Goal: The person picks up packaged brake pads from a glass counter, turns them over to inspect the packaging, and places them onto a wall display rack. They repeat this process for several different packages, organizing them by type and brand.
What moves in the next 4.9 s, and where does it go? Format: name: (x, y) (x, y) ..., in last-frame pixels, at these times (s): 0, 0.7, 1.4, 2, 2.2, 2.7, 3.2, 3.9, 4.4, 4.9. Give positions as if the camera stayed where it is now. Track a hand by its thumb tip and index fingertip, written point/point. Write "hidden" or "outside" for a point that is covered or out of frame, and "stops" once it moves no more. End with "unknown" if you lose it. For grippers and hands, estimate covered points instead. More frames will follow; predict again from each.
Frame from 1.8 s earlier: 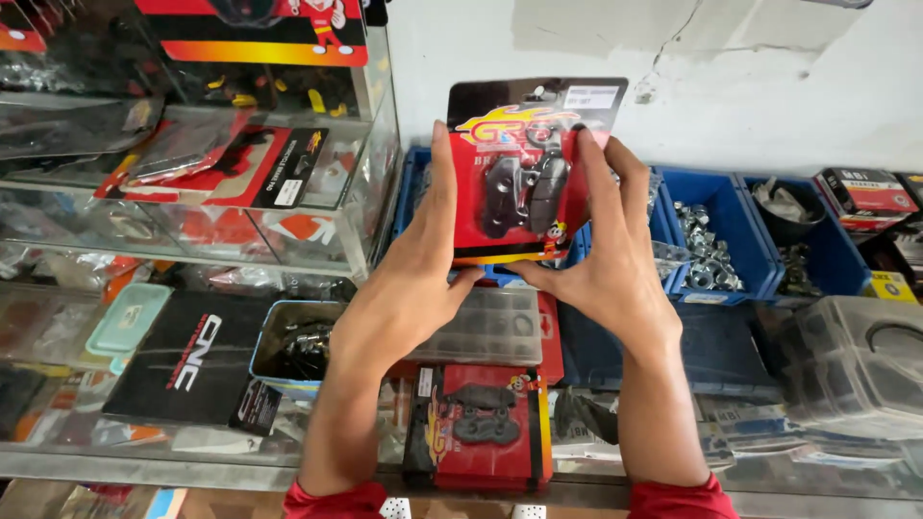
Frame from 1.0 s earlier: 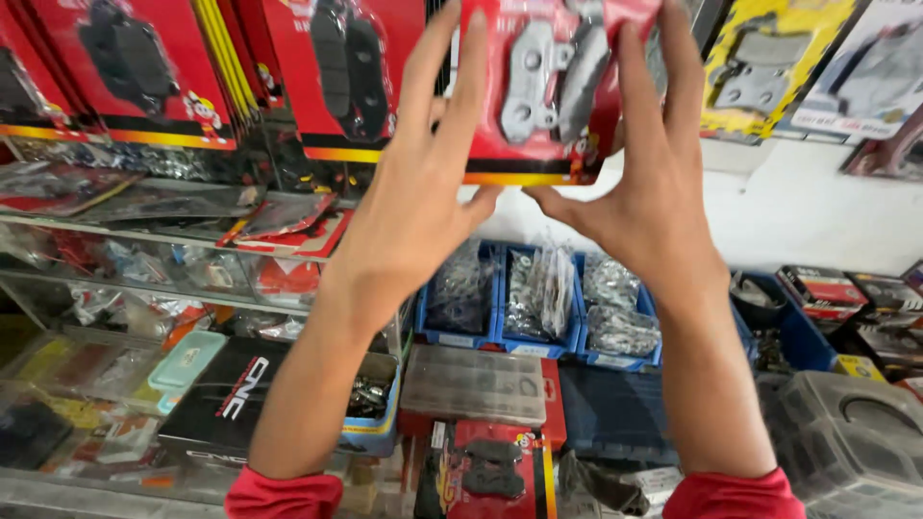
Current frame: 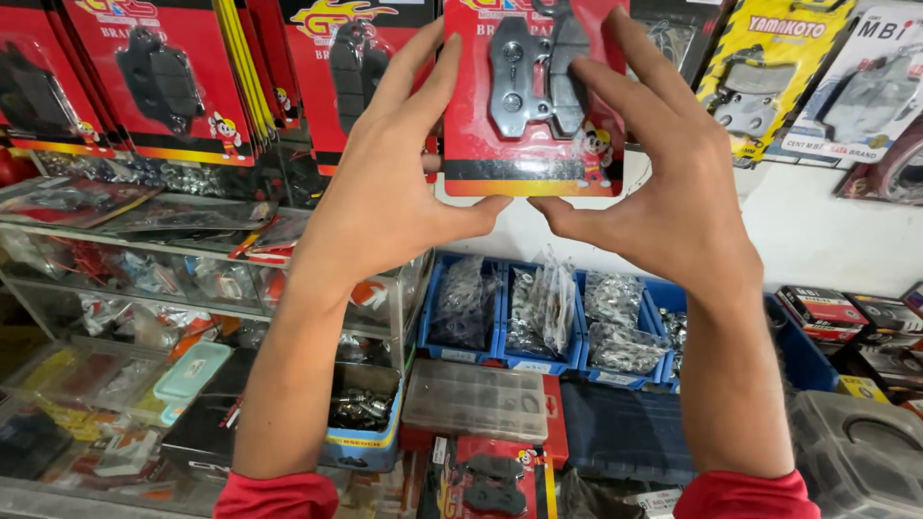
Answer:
red carded brake pad packs with silver pads: (534, 75) (536, 78) (529, 73) (535, 31) (529, 29) (515, 81) hidden hidden hidden hidden
red carded brake pad pack with dark pads: (490, 483) (490, 483) (490, 483) (490, 483) (490, 483) (490, 483) (490, 483) (504, 481) (454, 432) (527, 439)
left hand: (505, 206)/(475, 42) (505, 208)/(473, 40) (495, 164)/(492, 47) (524, 87)/(526, 26) (521, 84)/(518, 27) (522, 133)/(522, 80) (482, 445)/(479, 391) outside/(483, 480) (382, 456)/(430, 404) (486, 435)/(478, 402)
right hand: (547, 196)/(580, 67) (550, 197)/(578, 75) (543, 172)/(560, 60) (525, 106)/(547, 33) (523, 86)/(539, 33) (524, 139)/(540, 86) outside/(495, 425) outside/(512, 466) (646, 449)/(632, 405) (564, 449)/(568, 412)

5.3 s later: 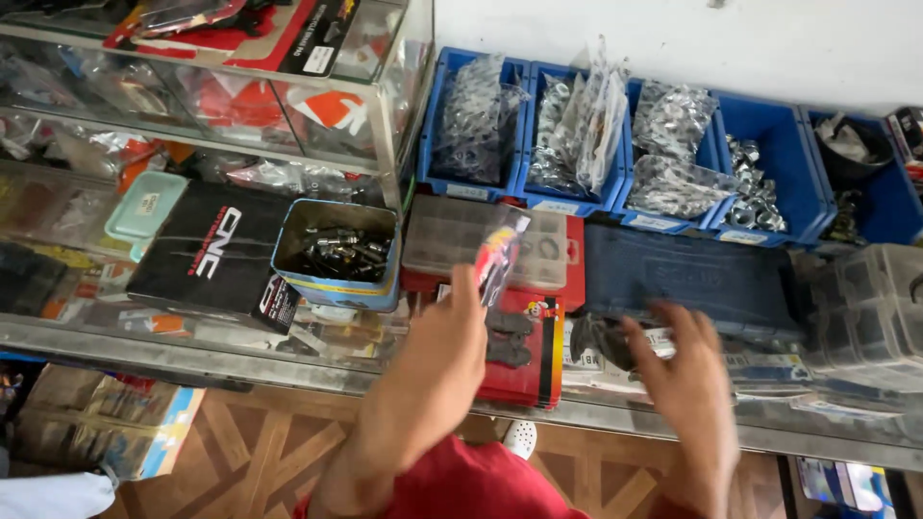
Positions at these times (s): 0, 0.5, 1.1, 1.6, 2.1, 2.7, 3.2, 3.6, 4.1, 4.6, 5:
red carded brake pad pack with dark pads: (498, 262) (505, 251) (476, 244) (490, 273) (517, 288) (513, 288) (519, 297) (517, 277) (494, 250) (486, 245) (494, 258)
dark grey wiping cloth: (603, 340) (626, 353) (530, 253) (532, 268) (575, 241) (546, 244) (515, 254) (490, 272) (479, 305) (534, 290) (551, 267)
left hand: (494, 322)/(478, 289) (477, 307)/(469, 267) (461, 254)/(453, 219) (460, 282)/(454, 244) (501, 304)/(495, 254) (490, 312)/(497, 263) (490, 311)/(503, 266) (490, 307)/(504, 265) (455, 271)/(470, 232) (470, 275)/(454, 239) (470, 290)/(458, 248)
right hand: (623, 331)/(649, 310) (671, 358)/(668, 356) (518, 289)/(525, 269) (542, 299)/(535, 277) (574, 277)/(564, 247) (559, 282)/(540, 254) (536, 286)/(517, 262) (513, 298)/(490, 265) (488, 346)/(472, 309) (526, 328)/(515, 296) (552, 303)/(545, 271)

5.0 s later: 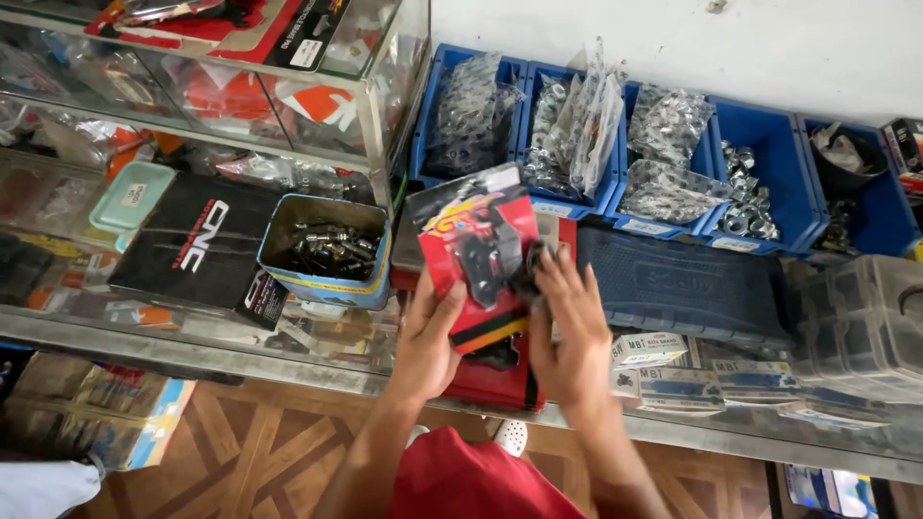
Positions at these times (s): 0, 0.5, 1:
red carded brake pad pack with dark pads: (480, 257) (486, 252) (529, 257)
dark grey wiping cloth: (535, 270) (487, 249) (594, 279)
left hand: (457, 288)/(445, 245) (460, 291)/(454, 241) (490, 279)/(468, 213)
right hand: (540, 303)/(532, 270) (502, 302)/(469, 274) (571, 294)/(577, 275)

